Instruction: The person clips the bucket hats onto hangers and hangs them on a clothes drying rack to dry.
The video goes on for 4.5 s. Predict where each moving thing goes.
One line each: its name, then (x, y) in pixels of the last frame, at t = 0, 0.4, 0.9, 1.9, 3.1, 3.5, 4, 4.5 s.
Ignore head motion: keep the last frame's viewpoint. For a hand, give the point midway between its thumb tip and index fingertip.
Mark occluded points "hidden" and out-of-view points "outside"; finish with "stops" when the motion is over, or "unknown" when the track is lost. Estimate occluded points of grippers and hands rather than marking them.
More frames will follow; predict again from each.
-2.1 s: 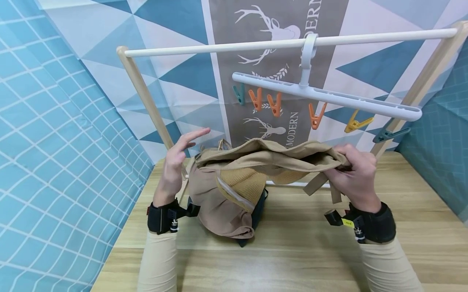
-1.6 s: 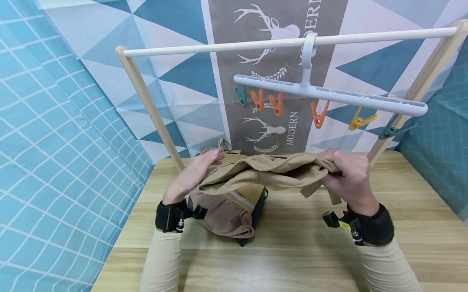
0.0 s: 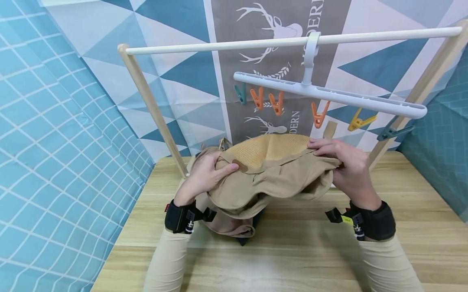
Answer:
tan bucket hat with woven crown: (271, 169) (270, 164) (266, 161) (259, 158) (269, 165) (281, 170) (282, 170) (288, 165)
left hand: (227, 167) (225, 159) (222, 157) (224, 162) (230, 165) (237, 168) (236, 168) (242, 164)
right hand: (312, 156) (315, 156) (315, 150) (321, 139) (316, 141) (308, 149) (305, 164) (317, 159)

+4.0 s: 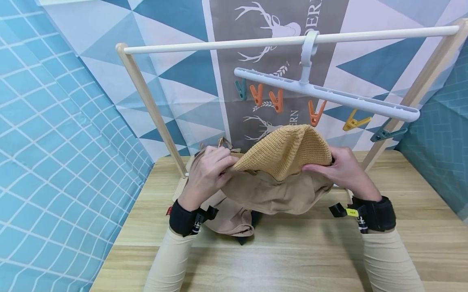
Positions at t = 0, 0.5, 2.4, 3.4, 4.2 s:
right hand: (303, 163) (316, 158) (417, 123) (387, 111) (392, 110)

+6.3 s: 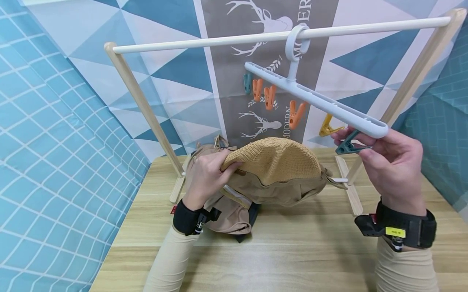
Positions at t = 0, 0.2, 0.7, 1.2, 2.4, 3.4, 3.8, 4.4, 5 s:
tan bucket hat with woven crown: (276, 171) (276, 173) (278, 181) (286, 186) (299, 184) (302, 185) (302, 186) stops
pale blue hanger with colored clips: (291, 86) (288, 87) (285, 88) (280, 88) (275, 87) (266, 88) stops
left hand: (235, 161) (236, 162) (246, 171) (258, 170) (265, 168) (264, 166) (268, 166) (289, 167) (282, 168)
right hand: (351, 135) (346, 137) (338, 140) (323, 142) (320, 146) (316, 165) stops

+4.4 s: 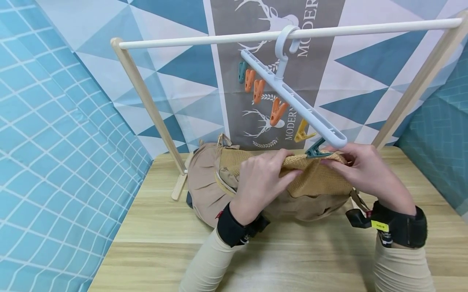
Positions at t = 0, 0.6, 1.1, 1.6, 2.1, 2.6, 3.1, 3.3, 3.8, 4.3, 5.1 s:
left hand: (293, 165) (287, 166) (280, 160) (277, 159) (278, 160) (270, 156) (281, 152) (279, 154) (280, 153) (287, 151) (289, 155)
right hand: (321, 161) (322, 161) (328, 157) (326, 166) (331, 169) (338, 161) (333, 158) (344, 149) (335, 142) (325, 142) (322, 140)

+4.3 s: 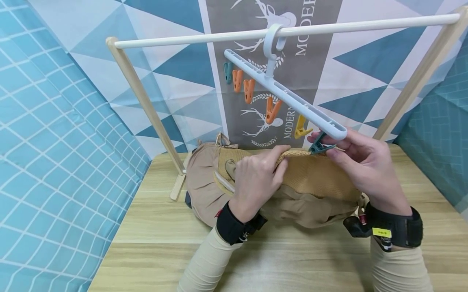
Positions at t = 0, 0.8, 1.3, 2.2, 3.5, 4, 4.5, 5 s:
tan bucket hat with woven crown: (313, 186) (312, 191) (311, 193) (313, 196) (318, 197) stops
left hand: (284, 151) (286, 155) (284, 157) (286, 161) (292, 161) (296, 163) (286, 171) (272, 178)
right hand: (322, 142) (319, 140) (322, 143) (318, 144) (321, 154) (324, 153) (327, 151) (329, 150)

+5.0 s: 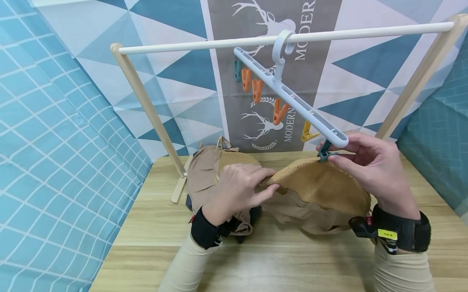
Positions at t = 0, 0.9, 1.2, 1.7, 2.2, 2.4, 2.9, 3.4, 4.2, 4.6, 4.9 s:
tan bucket hat with woven crown: (320, 195) (317, 192) (309, 182) (305, 167) (291, 158) (291, 157) (294, 157) (309, 154) (316, 161) stops
pale blue hanger with colored clips: (277, 85) (272, 85) (259, 84) (240, 87) (232, 88) (229, 88) (234, 87) (259, 86) (276, 86) (274, 86) (271, 85)
left hand: (272, 180) (268, 174) (268, 175) (282, 180) (286, 183) (285, 183) (285, 181) (283, 173) (281, 173) (291, 182) (292, 184)
right hand: (329, 152) (333, 139) (328, 131) (317, 110) (308, 97) (302, 98) (309, 97) (337, 93) (354, 95) (344, 100) (339, 102)

